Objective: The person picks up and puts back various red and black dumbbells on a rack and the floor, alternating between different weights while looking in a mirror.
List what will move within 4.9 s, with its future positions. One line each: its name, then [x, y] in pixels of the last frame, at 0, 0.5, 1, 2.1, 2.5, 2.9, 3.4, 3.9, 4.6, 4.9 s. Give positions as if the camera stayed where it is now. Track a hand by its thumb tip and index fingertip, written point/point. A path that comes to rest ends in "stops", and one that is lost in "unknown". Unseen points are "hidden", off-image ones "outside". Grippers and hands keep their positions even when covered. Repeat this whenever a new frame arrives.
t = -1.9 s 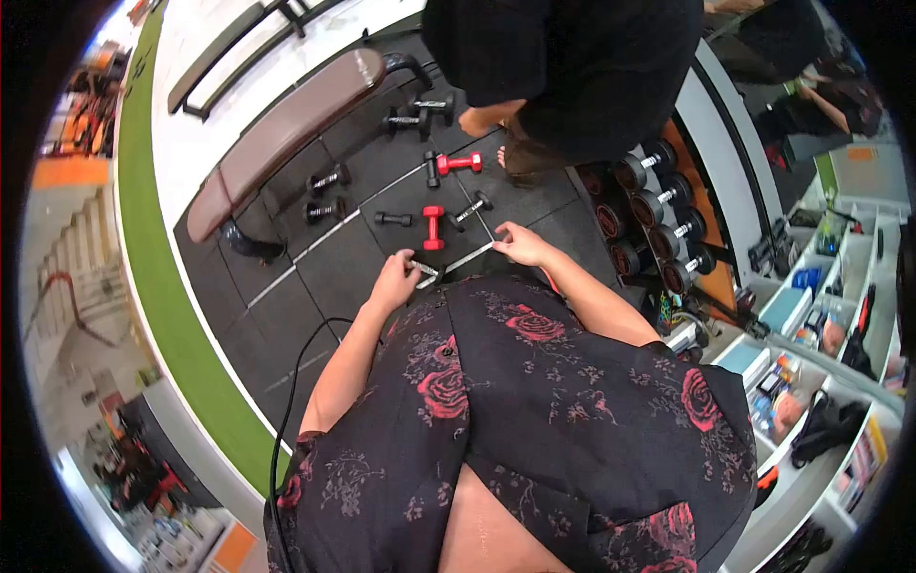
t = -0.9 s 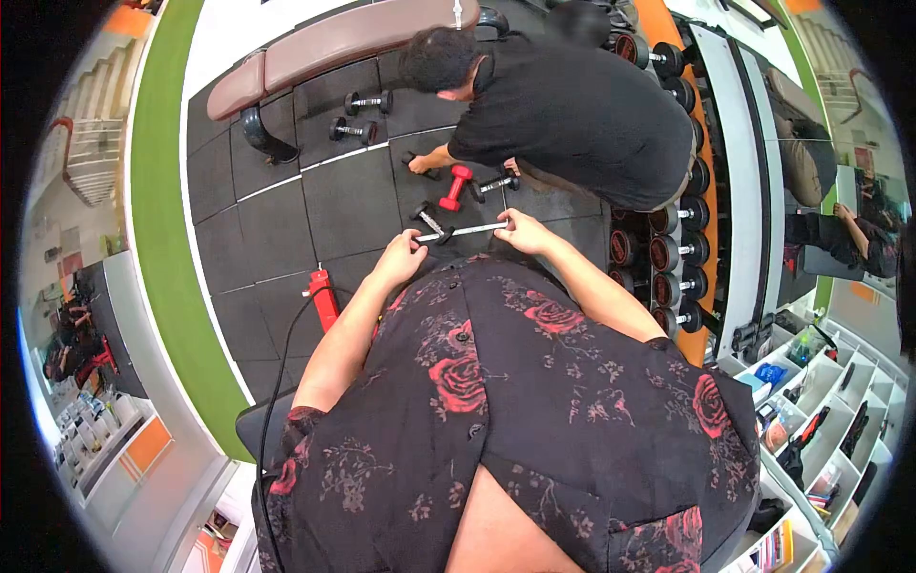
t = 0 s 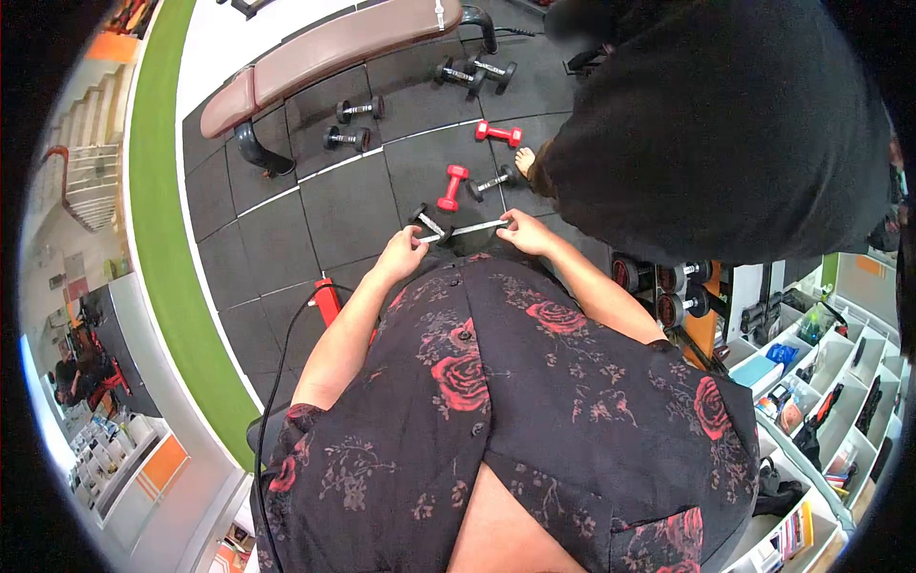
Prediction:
left hand: [426, 245]/[417, 229] [430, 240]/[424, 225] [435, 236]/[429, 219] [428, 244]/[421, 227] [423, 248]/[414, 233] [423, 238]/[404, 213] [420, 211]/[411, 202] [388, 210]/[367, 205] [397, 220]/[387, 214] [401, 249]/[397, 246]
right hand: [497, 233]/[503, 218] [505, 233]/[512, 220] [508, 231]/[516, 218] [506, 233]/[513, 220] [499, 233]/[505, 219] [501, 228]/[513, 201] [533, 232]/[543, 217] [552, 222]/[570, 216] [497, 196]/[509, 176] [488, 199]/[495, 183]

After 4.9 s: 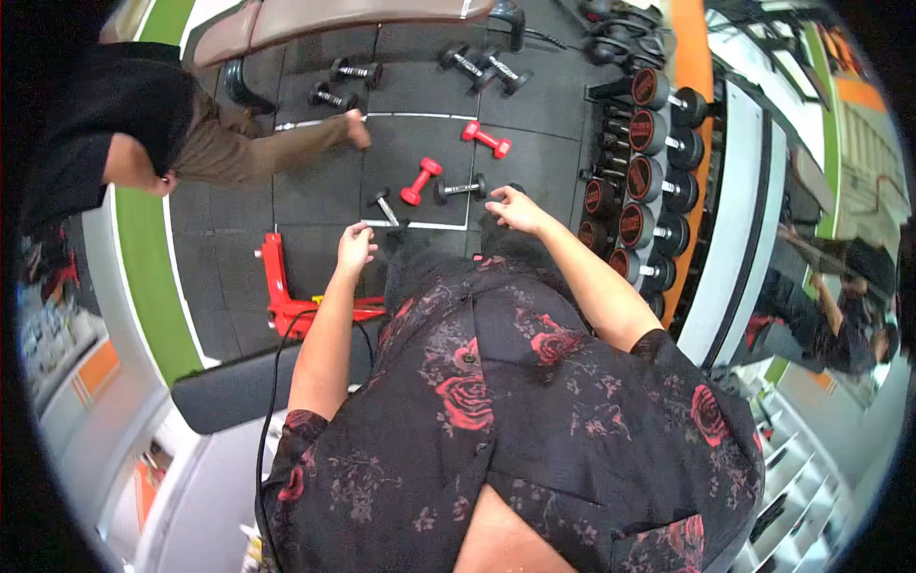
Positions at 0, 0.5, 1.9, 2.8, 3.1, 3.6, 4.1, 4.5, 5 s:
red dumbbell: [421, 182] [421, 182] [408, 194] [455, 191] [523, 222] [672, 309] [709, 353] [706, 347] [700, 334]
red dumbbell: [487, 139] [487, 139] [491, 141] [534, 227] [575, 284] [669, 350] [697, 390] [693, 380] [696, 366]
left hand: [370, 229]/[365, 223] [402, 212]/[394, 206] [413, 186]/[404, 179] [483, 180]/[464, 183] [571, 253]/[548, 241] [708, 349]/[697, 343] [732, 385]/[729, 377] [727, 377]/[724, 367] [722, 364]/[720, 350]
right hand: [484, 207]/[493, 193] [480, 190]/[491, 176] [473, 142]/[478, 132] [533, 210]/[549, 206] [593, 293]/[598, 298] [697, 369]/[694, 374] [724, 403]/[716, 407] [717, 392]/[712, 397] [722, 378]/[714, 383]

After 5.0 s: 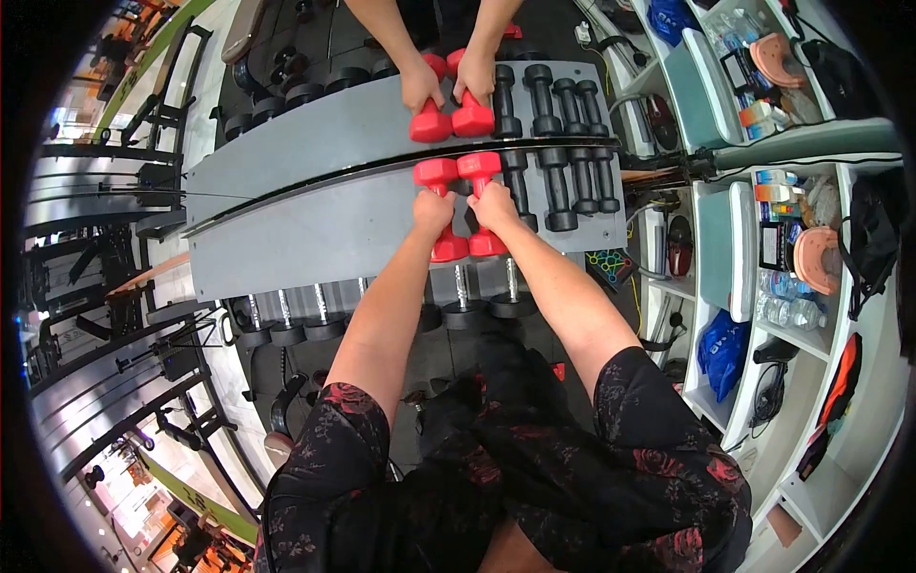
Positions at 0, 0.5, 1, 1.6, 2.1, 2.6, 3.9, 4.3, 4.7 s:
left hand: [454, 194]/[437, 203] [452, 192]/[439, 202] [452, 189]/[439, 200] [450, 198]/[431, 198] [449, 195]/[431, 195] [436, 198]/[420, 194] [385, 488]/[391, 487] [396, 496]/[403, 495] [417, 486]/[424, 487]
right hand: [469, 198]/[486, 195] [467, 193]/[484, 189] [468, 194]/[490, 185] [468, 194]/[490, 183] [466, 193]/[490, 182] [461, 189]/[483, 169] [359, 477]/[356, 467] [369, 483]/[365, 476] [376, 470]/[372, 464]

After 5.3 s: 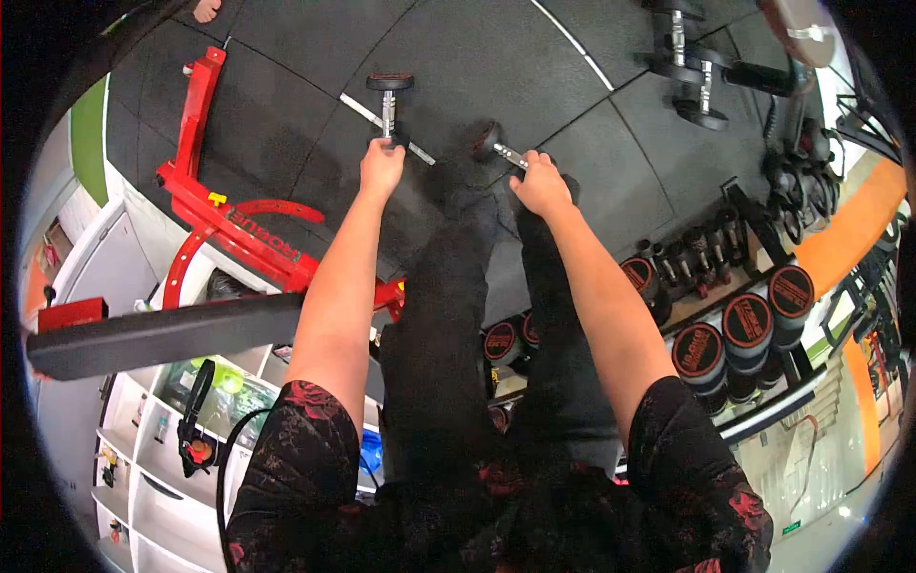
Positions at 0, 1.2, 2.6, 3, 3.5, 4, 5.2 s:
small black dumbbell with chrome handle: [388, 112] [435, 155] [655, 510] [653, 493] [654, 473] [654, 468] [657, 461]
small black dumbbell with chrome handle: [515, 158] [532, 175] [625, 507] [626, 496] [624, 482] [626, 470] [627, 456]
left hand: [401, 145]/[386, 141] [450, 139]/[444, 151] [651, 511]/[652, 510] [649, 495]/[651, 492] [650, 475]/[652, 472] [649, 469]/[650, 467] [653, 461]/[653, 459]
right hand: [514, 178]/[529, 160] [514, 160]/[525, 162] [642, 505]/[635, 506] [639, 494]/[634, 495] [635, 482]/[631, 481] [636, 471]/[632, 469] [638, 459]/[633, 457]

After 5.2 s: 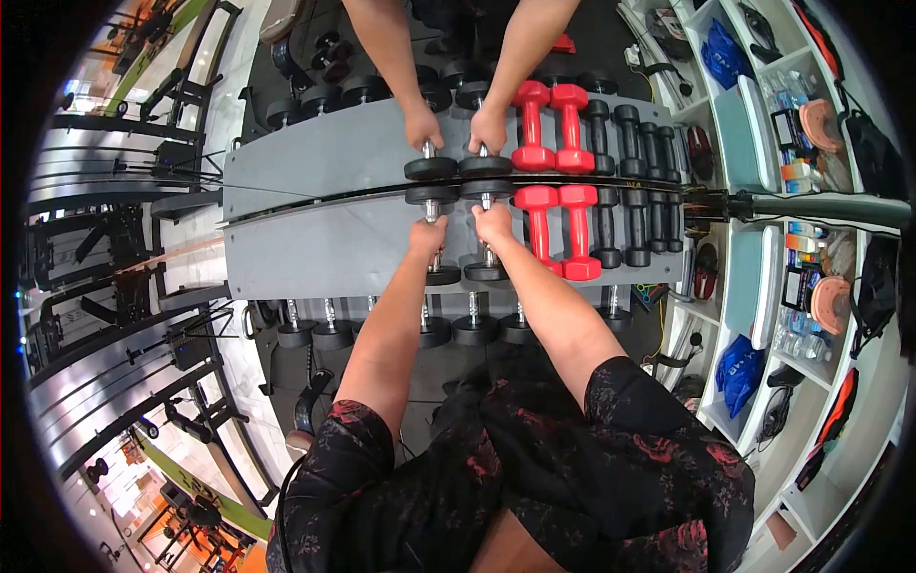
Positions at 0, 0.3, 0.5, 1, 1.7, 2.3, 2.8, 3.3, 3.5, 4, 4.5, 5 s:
medium black dumbbell with chrome handle: hidden hidden hidden hidden [397, 480] [397, 480] [397, 480] [397, 480] [397, 480] [397, 479] [404, 496] [378, 530]
medium black dumbbell with chrome handle: hidden hidden hidden hidden [377, 469] [377, 469] [377, 469] [377, 469] [377, 469] [377, 468] [376, 480] [363, 497]
left hand: [445, 218]/[442, 231] [447, 216]/[444, 229] [450, 216]/[445, 230] [448, 222]/[436, 224] [347, 315]/[336, 309] [352, 485]/[354, 482] [388, 518]/[391, 517] [387, 513]/[393, 511] [388, 502]/[396, 503] [391, 478]/[396, 478] [399, 495]/[401, 495] [374, 529]/[377, 528]
right hand: [475, 206]/[482, 217] [477, 205]/[486, 215] [471, 208]/[481, 216] [475, 216]/[496, 207] [355, 301]/[357, 280] [343, 467]/[340, 457] [356, 508]/[351, 501] [365, 505]/[358, 499] [375, 497]/[362, 489] [382, 473]/[376, 468] [379, 486]/[376, 480] [363, 500]/[364, 498]

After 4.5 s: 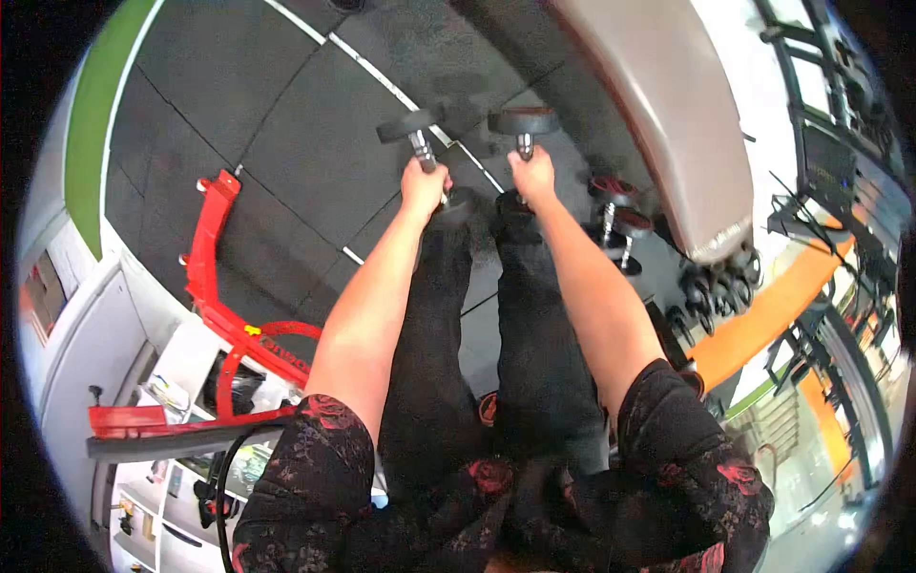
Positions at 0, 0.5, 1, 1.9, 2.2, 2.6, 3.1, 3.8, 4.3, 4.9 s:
medium black dumbbell with chrome handle: [428, 168] [537, 415] [630, 487] [633, 509] [630, 512] [633, 507] [633, 494] stops
medium black dumbbell with chrome handle: [525, 165] [601, 408] [620, 481] [601, 522] [599, 518] [605, 513] [605, 509] [608, 499] [606, 493] [607, 502]
left hand: [444, 167]/[437, 166] [556, 425]/[546, 417] [636, 492]/[635, 488] [628, 514]/[629, 512] [624, 516]/[625, 514] [629, 511]/[630, 508] [629, 499]/[630, 495] stops
right hand: [511, 153]/[523, 156] [601, 401]/[599, 406] [632, 479]/[625, 475] [611, 521]/[606, 521] [609, 517]/[603, 518] [614, 513]/[609, 512] [614, 507]/[610, 507] [615, 499]/[611, 498] [613, 492]/[608, 491] [615, 500]/[611, 500]

